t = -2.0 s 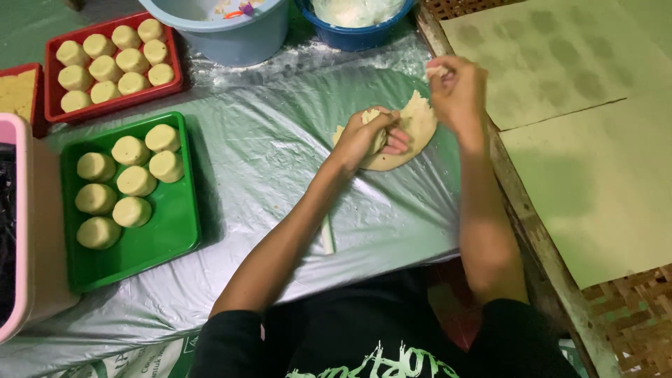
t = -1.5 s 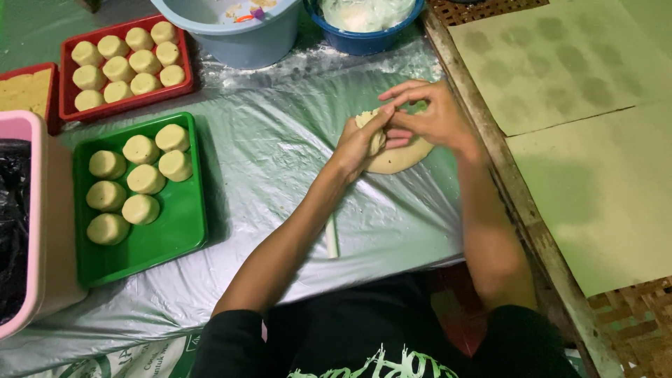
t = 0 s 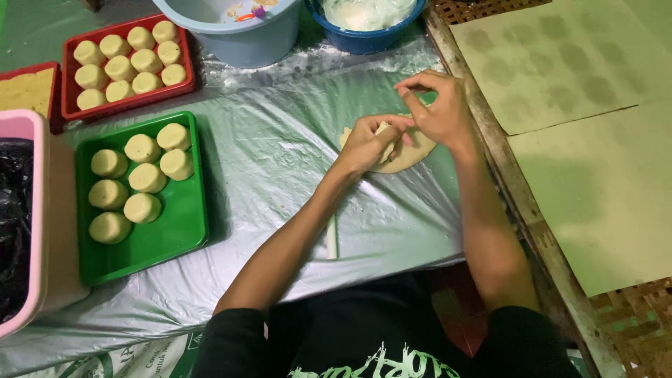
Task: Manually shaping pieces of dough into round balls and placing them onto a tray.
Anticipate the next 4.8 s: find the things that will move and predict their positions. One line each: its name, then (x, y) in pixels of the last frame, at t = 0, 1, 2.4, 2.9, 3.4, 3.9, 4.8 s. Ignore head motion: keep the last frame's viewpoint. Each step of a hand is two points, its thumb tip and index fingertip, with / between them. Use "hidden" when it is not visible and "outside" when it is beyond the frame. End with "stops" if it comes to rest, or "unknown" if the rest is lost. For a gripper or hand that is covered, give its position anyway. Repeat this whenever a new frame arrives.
small round piece of yellow dough: (385, 140) (389, 129) (295, 159) (329, 151) (315, 167) (304, 151) (322, 153)
left hand: (399, 130)/(414, 125) (312, 80)/(374, 90) (291, 119)/(298, 157) (263, 125)/(333, 124) (279, 130)/(323, 124) (316, 132)/(325, 143) (269, 130)/(321, 121)
right hand: (404, 94)/(398, 89) (387, 104)/(372, 109) (296, 149)/(287, 121) (297, 135)/(309, 148) (302, 137)/(311, 166) (304, 134)/(312, 87) (296, 142)/(297, 140)

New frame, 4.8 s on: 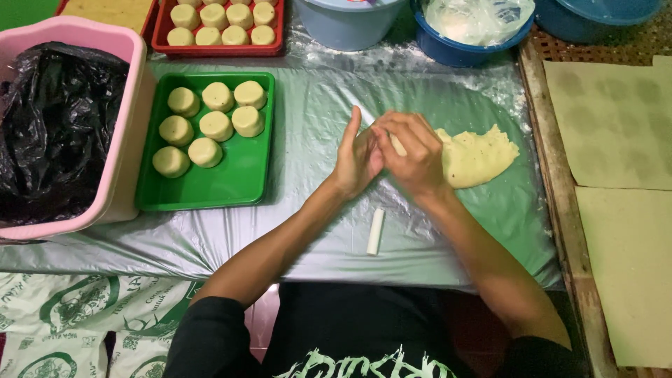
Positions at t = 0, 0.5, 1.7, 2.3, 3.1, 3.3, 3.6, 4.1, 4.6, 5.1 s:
small round piece of yellow dough: (398, 145) (385, 160) (369, 139) (374, 145) (380, 148) (380, 148) (375, 143) (363, 152) (391, 156) (369, 145)
left hand: (351, 110)/(398, 115) (357, 113)/(402, 122) (382, 141)/(379, 147) (384, 149)/(376, 150) (390, 136)/(390, 153) (390, 142)/(390, 151) (391, 140)/(389, 150) (338, 98)/(386, 114) (343, 106)/(398, 118) (332, 103)/(388, 92)
right hand: (376, 127)/(378, 126) (380, 138)/(374, 160) (369, 140)/(362, 126) (381, 143)/(374, 135) (438, 138)/(441, 133) (444, 141)/(442, 137) (450, 111)/(450, 110) (342, 156)/(350, 127) (371, 140)/(380, 162) (377, 124)/(382, 77)

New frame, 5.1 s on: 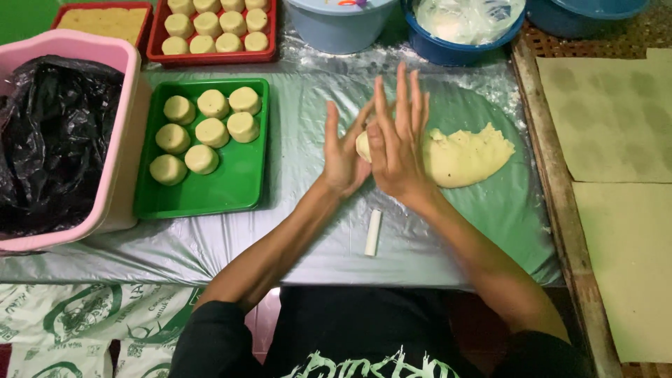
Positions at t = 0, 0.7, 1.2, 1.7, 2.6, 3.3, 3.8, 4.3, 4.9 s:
small round piece of yellow dough: (366, 146) (374, 153) (406, 152) (355, 151) (400, 150) (399, 153) (356, 150) (365, 151) (382, 146)
left hand: (328, 106)/(385, 93) (354, 132)/(360, 69) (403, 191)/(402, 98) (337, 110)/(324, 65) (404, 178)/(385, 91) (406, 166)/(390, 87) (330, 105)/(324, 68) (339, 121)/(347, 70) (357, 146)/(378, 94)
right hand: (374, 125)/(377, 79) (391, 131)/(374, 101) (429, 108)/(427, 63) (361, 171)/(363, 111) (436, 120)/(418, 70) (443, 127)/(409, 72) (375, 158)/(355, 114) (378, 149)/(370, 107) (394, 127)/(395, 81)

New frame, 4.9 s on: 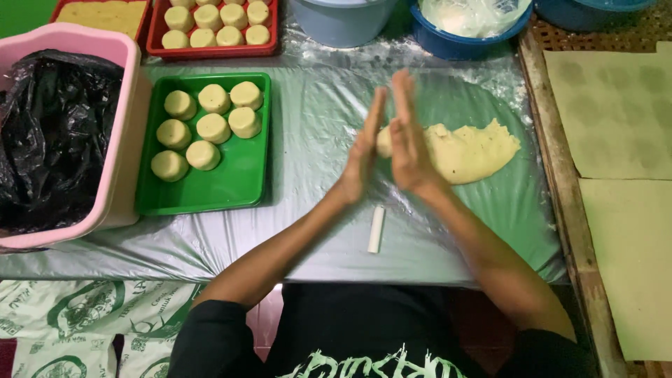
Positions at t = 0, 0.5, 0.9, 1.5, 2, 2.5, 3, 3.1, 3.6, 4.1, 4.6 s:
small round piece of yellow dough: (385, 142) (358, 143) (377, 126) (382, 147) (386, 145) (387, 146) (386, 150) (384, 149) (389, 143) stops
left hand: (359, 143)/(381, 89) (317, 83)/(358, 90) (387, 125)/(387, 105) (392, 137)/(377, 98) (397, 154)/(380, 92) (390, 136)/(372, 103) (401, 155)/(384, 102) (398, 157)/(381, 98) (398, 144)/(375, 93) (394, 137)/(381, 97) (400, 147)/(380, 97)
right hand: (397, 122)/(399, 75) (356, 166)/(359, 127) (367, 145)/(382, 91) (365, 162)/(364, 105) (366, 158)/(371, 103) (368, 154)/(374, 130) (366, 159)/(372, 142) (360, 171)/(363, 133) (369, 161)/(374, 127) (367, 163)/(370, 136) (370, 160)/(369, 121)

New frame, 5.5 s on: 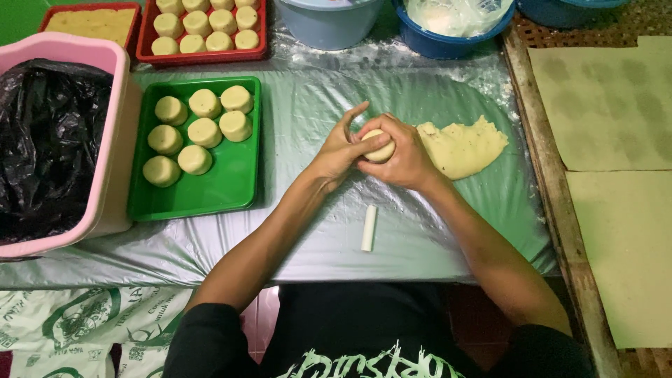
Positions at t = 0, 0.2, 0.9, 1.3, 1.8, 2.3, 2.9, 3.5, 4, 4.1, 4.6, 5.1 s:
small round piece of yellow dough: (377, 145) (378, 151) (377, 145) (378, 143) (369, 139) (360, 139) (363, 139) (361, 134) (362, 138) (359, 140) stops
left hand: (384, 140)/(364, 105) (386, 149)/(369, 105) (382, 135)/(368, 104) (388, 150)/(372, 105) (379, 129)/(378, 110) (385, 140)/(379, 111) (391, 158)/(379, 108) (390, 156)/(373, 104) (386, 153)/(372, 112) (382, 151)/(369, 111) (381, 155)/(369, 110) (380, 157)/(370, 113)
right hand: (356, 162)/(360, 138) (355, 171)/(359, 146) (357, 160)/(360, 135) (358, 157)/(358, 136) (355, 166)/(353, 127) (353, 153)/(360, 126) (366, 147)/(355, 127) (370, 143)/(359, 122) (365, 154)/(355, 131) (363, 158)/(350, 129) (357, 157)/(347, 134) (358, 156)/(348, 138)

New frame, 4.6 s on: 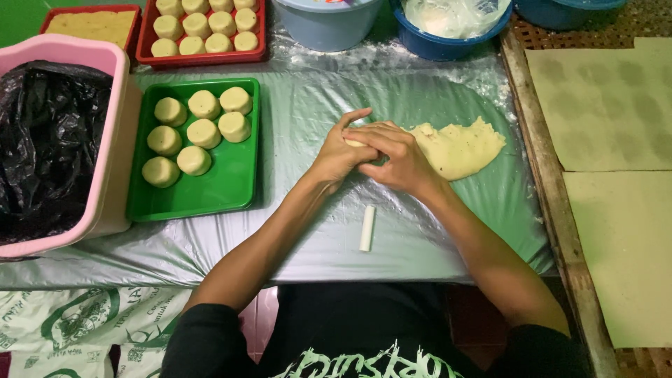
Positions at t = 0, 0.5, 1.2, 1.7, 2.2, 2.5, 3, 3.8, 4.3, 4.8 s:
left hand: (379, 157)/(367, 112) (378, 158)/(369, 116) (386, 154)/(372, 111) (389, 156)/(369, 111) (388, 153)/(369, 110) (389, 151)/(370, 112) (382, 145)/(370, 113) (388, 150)/(374, 115) (381, 137)/(378, 124) (339, 102)/(367, 113)
right hand: (356, 159)/(346, 136) (357, 158)/(346, 139) (364, 153)/(351, 131) (370, 150)/(354, 130) (369, 148)/(358, 128) (368, 154)/(355, 129) (356, 161)/(353, 126) (363, 154)/(354, 123) (365, 150)/(359, 118) (348, 162)/(351, 123)

